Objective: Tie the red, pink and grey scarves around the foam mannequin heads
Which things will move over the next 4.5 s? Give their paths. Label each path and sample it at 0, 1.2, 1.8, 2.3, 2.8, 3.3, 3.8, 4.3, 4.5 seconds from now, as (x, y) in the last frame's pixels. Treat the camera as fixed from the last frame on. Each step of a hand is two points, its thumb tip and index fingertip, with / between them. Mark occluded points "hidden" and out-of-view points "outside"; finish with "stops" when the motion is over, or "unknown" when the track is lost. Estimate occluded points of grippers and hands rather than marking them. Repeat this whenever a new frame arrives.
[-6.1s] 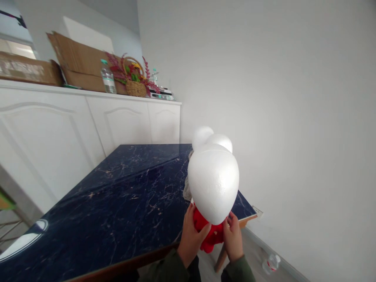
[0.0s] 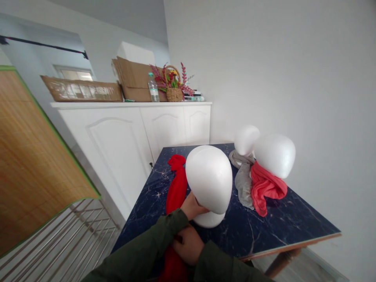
white foam mannequin head: (274, 158) (274, 158) (274, 158) (274, 158) (274, 158) (249, 168) (217, 181) (217, 177) (219, 177)
pink scarf: (264, 186) (264, 186) (264, 186) (264, 186) (262, 187) (238, 202) (206, 223) (205, 205) (215, 218)
right hand: (172, 241)/(163, 230) (173, 244)/(168, 232) (237, 214)/(236, 205) (268, 178)/(276, 176) (267, 179)/(272, 180) unknown

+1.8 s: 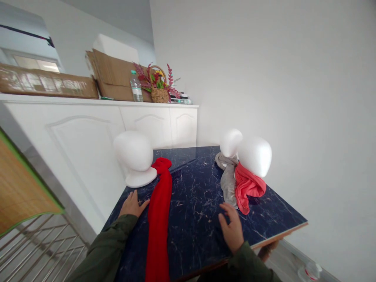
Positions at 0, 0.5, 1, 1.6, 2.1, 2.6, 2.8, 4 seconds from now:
white foam mannequin head: (254, 159) (254, 159) (255, 158) (233, 168) (203, 182) stops
pink scarf: (247, 186) (247, 186) (245, 186) (223, 202) (191, 227) (190, 208) (200, 221) (235, 200)
left hand: (148, 199)/(135, 190) (149, 206)/(143, 199) (148, 207)/(144, 201) (147, 202)/(146, 196) (186, 224)/(190, 218) (210, 210)/(202, 210) (201, 209)/(200, 211) (179, 225)/(177, 211)
right hand: (222, 214)/(221, 205) (250, 177)/(257, 175) (250, 178)/(253, 179) unknown

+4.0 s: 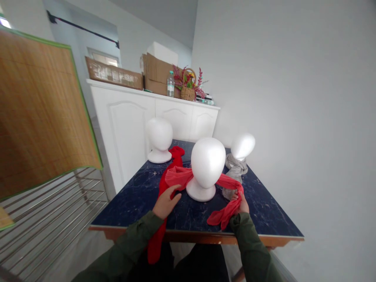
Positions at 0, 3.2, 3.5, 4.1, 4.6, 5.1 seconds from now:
white foam mannequin head: (207, 167) (207, 167) (207, 167) (205, 166) (194, 158) (142, 150)
pink scarf: (230, 188) (174, 198) (174, 193) (185, 199) stops
left hand: (180, 194)/(180, 184) (178, 169)/(176, 165) (181, 161)/(180, 159) (196, 184)/(201, 179) (190, 176)/(191, 170) (151, 169)/(139, 159)
right hand: (238, 190)/(238, 193) (204, 205)/(203, 201) (207, 200)/(206, 196) (202, 203)/(208, 190) (204, 204)/(208, 191) (204, 203)/(206, 194)

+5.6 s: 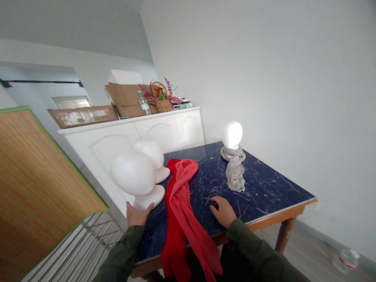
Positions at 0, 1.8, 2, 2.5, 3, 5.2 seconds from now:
white foam mannequin head: (232, 137) (232, 137) (232, 137) (233, 138) (215, 158) (218, 169)
grey scarf: (235, 170) (235, 174) (236, 174) (236, 173) (226, 191) (209, 197)
left hand: (153, 203)/(127, 201) (203, 189)/(204, 188) (203, 190)/(205, 189) (203, 191)/(205, 189) (201, 187)/(201, 181) (192, 185)/(196, 186)
right hand: (212, 206)/(210, 199) (231, 156)/(240, 151) (229, 158)/(242, 152) (236, 154)/(238, 155) (228, 178)/(224, 179) (239, 176)/(237, 174)

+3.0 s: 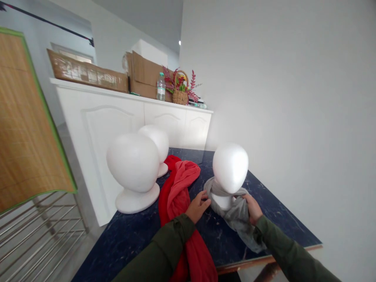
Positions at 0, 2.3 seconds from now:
white foam mannequin head: (230, 172) (232, 185)
grey scarf: (236, 213) (216, 214)
left hand: (209, 201)/(207, 192) (200, 195)/(205, 198)
right hand: (241, 198)/(235, 197) (253, 199)/(252, 197)

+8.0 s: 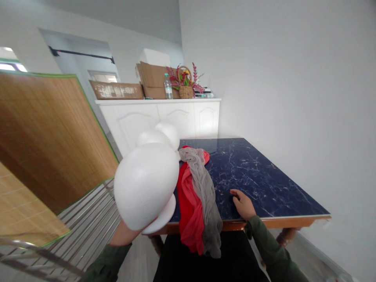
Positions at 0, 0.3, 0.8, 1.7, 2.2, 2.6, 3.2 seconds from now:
left hand: (151, 218)/(142, 198) (154, 209)/(147, 197) unknown
right hand: (234, 198)/(230, 191) (234, 198)/(229, 191) (233, 199)/(229, 192) (215, 193)/(214, 194) stops

